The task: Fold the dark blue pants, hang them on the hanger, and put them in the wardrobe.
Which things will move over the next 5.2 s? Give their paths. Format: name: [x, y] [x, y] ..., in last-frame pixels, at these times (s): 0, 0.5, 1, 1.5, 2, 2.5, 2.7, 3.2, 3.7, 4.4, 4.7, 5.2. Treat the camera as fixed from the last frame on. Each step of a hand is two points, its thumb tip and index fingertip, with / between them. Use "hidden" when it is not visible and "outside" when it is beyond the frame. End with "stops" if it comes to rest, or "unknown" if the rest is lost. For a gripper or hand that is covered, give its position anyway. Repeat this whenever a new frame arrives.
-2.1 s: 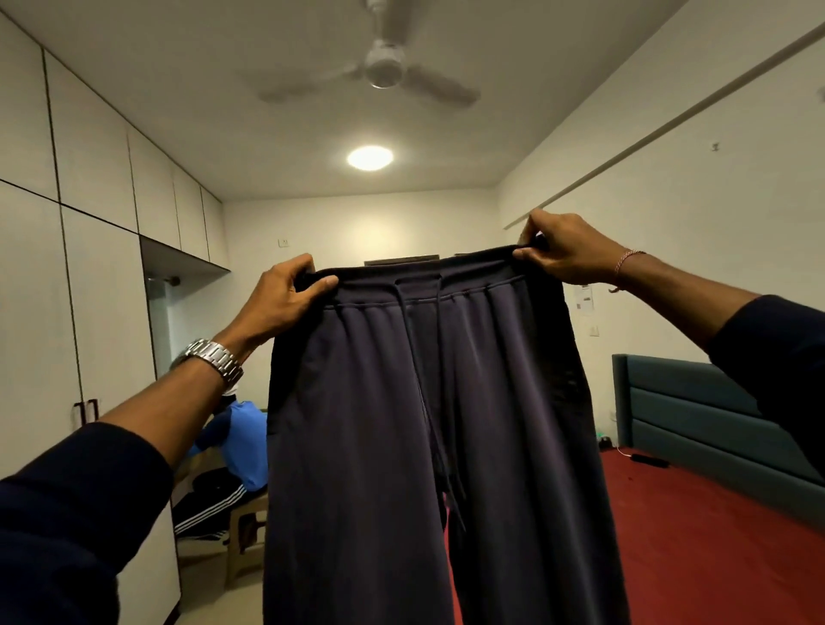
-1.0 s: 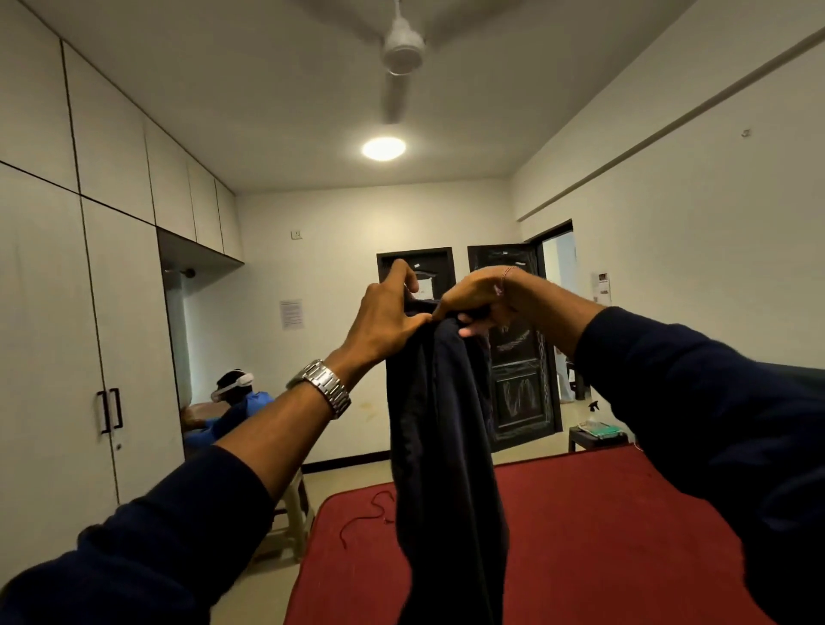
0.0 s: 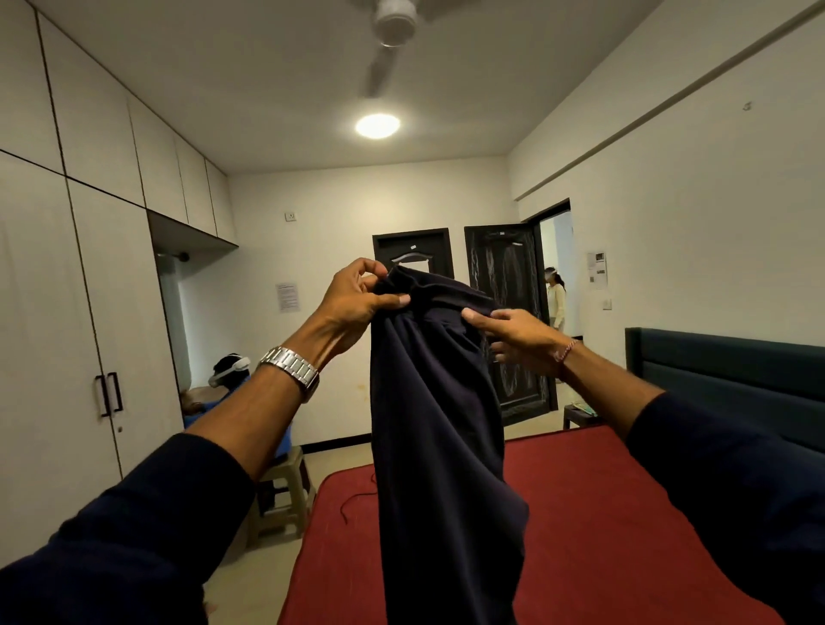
dark blue pants: [445, 451] [432, 437] [417, 448] [445, 421] [504, 529] outside outside outside outside outside outside outside
left hand: [403, 303]/[391, 279] [426, 305]/[393, 249] [437, 281]/[383, 275] [430, 240]/[361, 235] [304, 413]/[306, 455] outside outside outside outside outside outside outside
right hand: [460, 318]/[472, 323] [397, 264]/[405, 274] [494, 396]/[499, 461] [511, 385]/[501, 381] [471, 416]/[491, 415] outside outside outside outside outside outside outside

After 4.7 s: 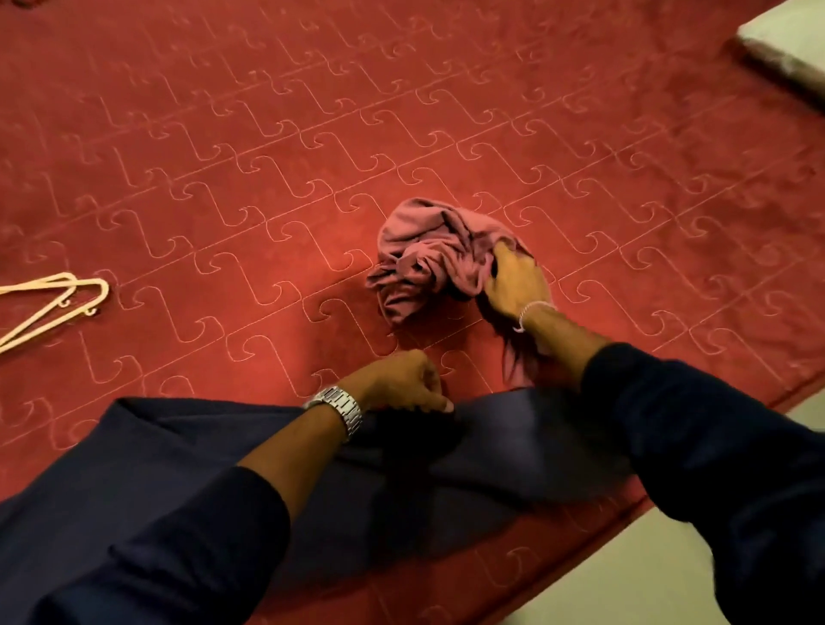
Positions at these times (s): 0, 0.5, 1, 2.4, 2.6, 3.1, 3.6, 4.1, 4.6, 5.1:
dark blue pants: [329, 490] [350, 485] [351, 487] [384, 479] [384, 473] [373, 472] [372, 466] [368, 466] [357, 477] [333, 470]
purple-red vest: [445, 262] [442, 239] stops
left hand: [449, 408]/[433, 405] [453, 401]/[452, 400] [491, 394]/[478, 395] [507, 404]/[486, 373] [493, 371]/[481, 369] [466, 385]/[466, 384] [463, 375]/[464, 354] [467, 380]/[460, 380] [467, 370]/[445, 362] [315, 438]/[287, 414]
right hand: [492, 266]/[495, 254] [497, 385]/[503, 380] [539, 410]/[582, 396] [613, 369]/[625, 379] [604, 353]/[604, 358] [612, 343]/[607, 344] [608, 341]/[606, 338] [616, 361]/[631, 354] [625, 348]/[630, 329] [616, 370]/[595, 330]

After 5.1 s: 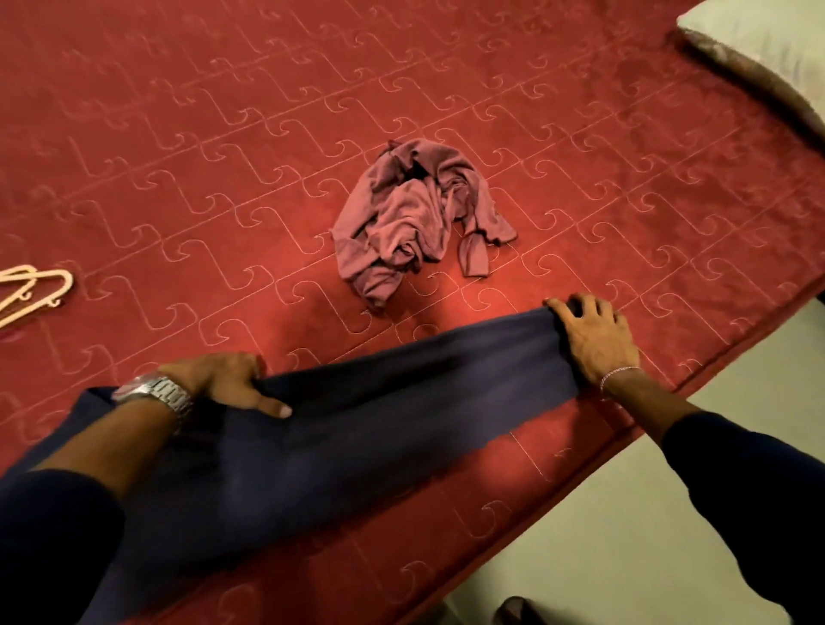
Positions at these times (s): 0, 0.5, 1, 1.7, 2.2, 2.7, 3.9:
dark blue pants: [309, 445] [257, 467] [208, 486] [203, 494] [182, 493] [134, 522] [85, 549]
peach plastic hanger: [28, 291] [28, 291] [28, 291] [28, 291] [28, 291] [28, 291] outside
left hand: [290, 413]/[262, 395] [177, 426]/[152, 417] [101, 410]/[94, 406] [119, 475]/[90, 436] [87, 510]/[50, 459] outside outside
right hand: [574, 336]/[554, 300] [287, 368]/[282, 351] [141, 394]/[150, 398] [148, 458]/[136, 414] [129, 485]/[121, 440] outside outside

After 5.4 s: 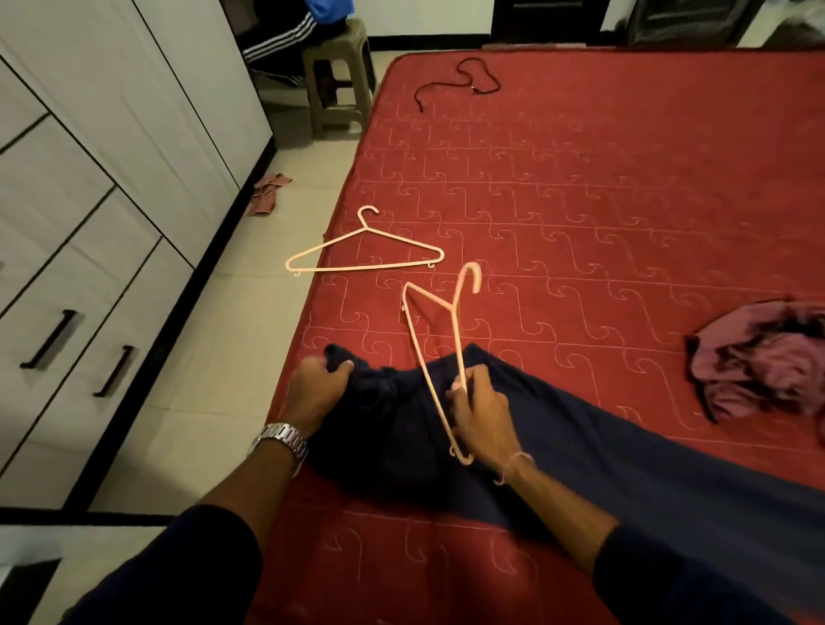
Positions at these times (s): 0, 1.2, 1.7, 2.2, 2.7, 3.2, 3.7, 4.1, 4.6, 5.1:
dark blue pants: [535, 451] [557, 469] [544, 461] [566, 470] [674, 494] [761, 518] [753, 520] [751, 518] outside outside
peach plastic hanger: [436, 354] [411, 432] [383, 438] [421, 431] [542, 449] [646, 458] [642, 461] [633, 462] [738, 454] [746, 276]
left hand: [348, 365]/[339, 381] [423, 403]/[421, 409] [358, 402]/[372, 403] [411, 390]/[423, 395] [532, 408]/[547, 422] [642, 415]/[654, 426] [640, 419]/[654, 437] [639, 422]/[641, 435] [748, 392]/[770, 397] outside
right hand: [459, 383]/[460, 391] [392, 432]/[412, 384] [406, 428]/[440, 419] [534, 440]/[530, 418] [790, 511]/[772, 488] outside outside outside outside outside

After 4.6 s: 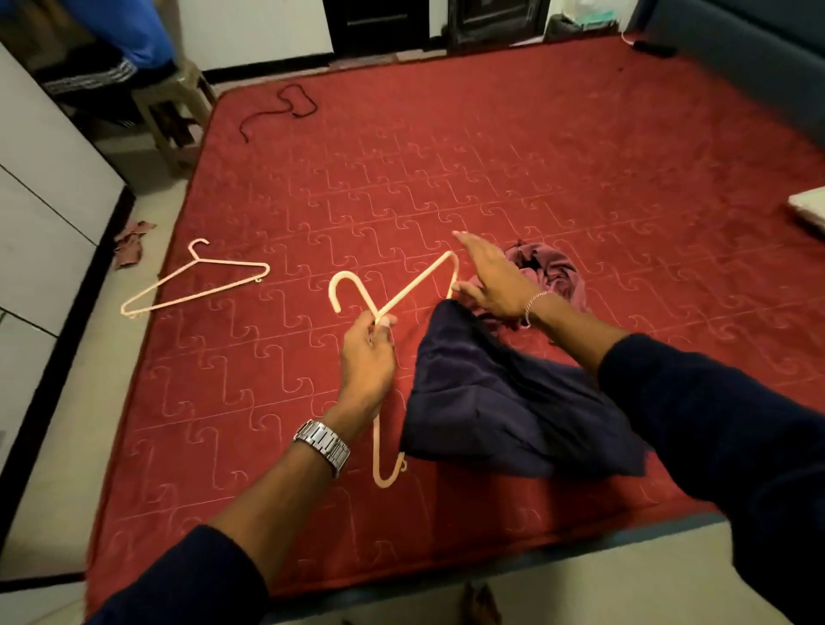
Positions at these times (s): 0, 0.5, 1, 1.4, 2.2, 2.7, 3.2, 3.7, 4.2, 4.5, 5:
dark blue pants: [503, 406] [359, 372] outside outside hidden hidden hidden hidden hidden hidden hidden
peach plastic hanger: [404, 361] [244, 241] outside hidden hidden hidden hidden hidden hidden hidden hidden
left hand: [383, 317]/[399, 317] [216, 186]/[247, 203] outside unknown
right hand: [456, 286]/[459, 234] [353, 151]/[375, 159] [44, 17]/[86, 38] outside unknown

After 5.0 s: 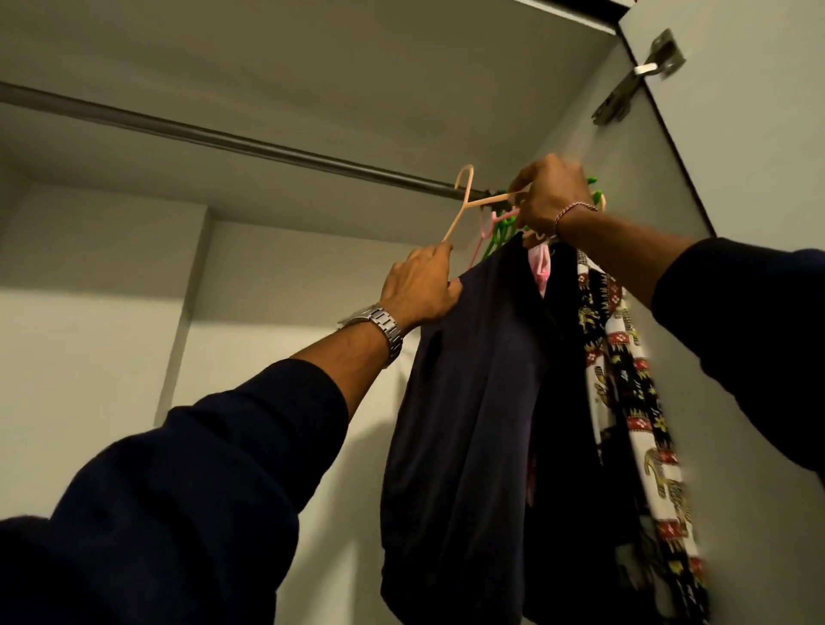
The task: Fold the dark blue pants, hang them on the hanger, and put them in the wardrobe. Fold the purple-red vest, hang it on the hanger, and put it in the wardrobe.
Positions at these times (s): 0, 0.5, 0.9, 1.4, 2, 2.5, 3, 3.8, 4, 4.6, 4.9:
dark blue pants: [467, 438] [487, 408] [473, 427] [471, 450] [449, 425] [449, 425] hidden hidden hidden hidden hidden
peach plastic hanger: [473, 235] [475, 241] [470, 251] [458, 251] [442, 232] hidden hidden hidden hidden hidden hidden
left hand: [457, 274]/[448, 242] [455, 261]/[449, 235] [461, 281]/[453, 256] [457, 327]/[450, 298] [706, 535]/[659, 454] unknown
right hand: [520, 198]/[513, 190] [506, 201]/[507, 197] [506, 205]/[503, 197] [503, 240]/[506, 209] outside unknown

